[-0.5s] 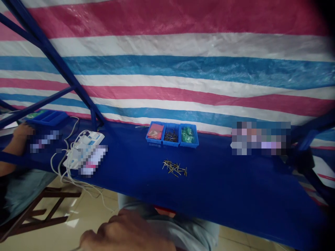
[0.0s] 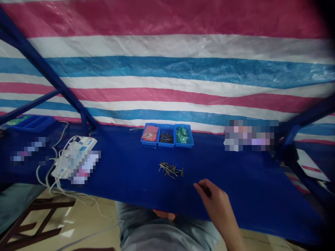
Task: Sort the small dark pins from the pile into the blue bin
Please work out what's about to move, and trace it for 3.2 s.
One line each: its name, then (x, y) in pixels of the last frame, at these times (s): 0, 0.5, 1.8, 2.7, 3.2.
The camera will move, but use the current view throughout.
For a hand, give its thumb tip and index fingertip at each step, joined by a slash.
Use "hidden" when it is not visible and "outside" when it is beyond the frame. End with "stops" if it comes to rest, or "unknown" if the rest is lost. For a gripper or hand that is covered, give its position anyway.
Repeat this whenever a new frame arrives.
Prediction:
right hand: (193, 184)/(196, 190) (184, 175)/(187, 179) (173, 151)/(170, 152) (171, 151)/(168, 150) (170, 140)/(168, 139)

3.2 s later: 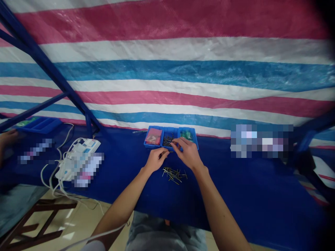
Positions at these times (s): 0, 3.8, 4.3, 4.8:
thin metal pin: (170, 152) (170, 163) stops
left hand: (169, 152)/(169, 155) outside/(199, 238) outside/(195, 239) outside/(193, 234)

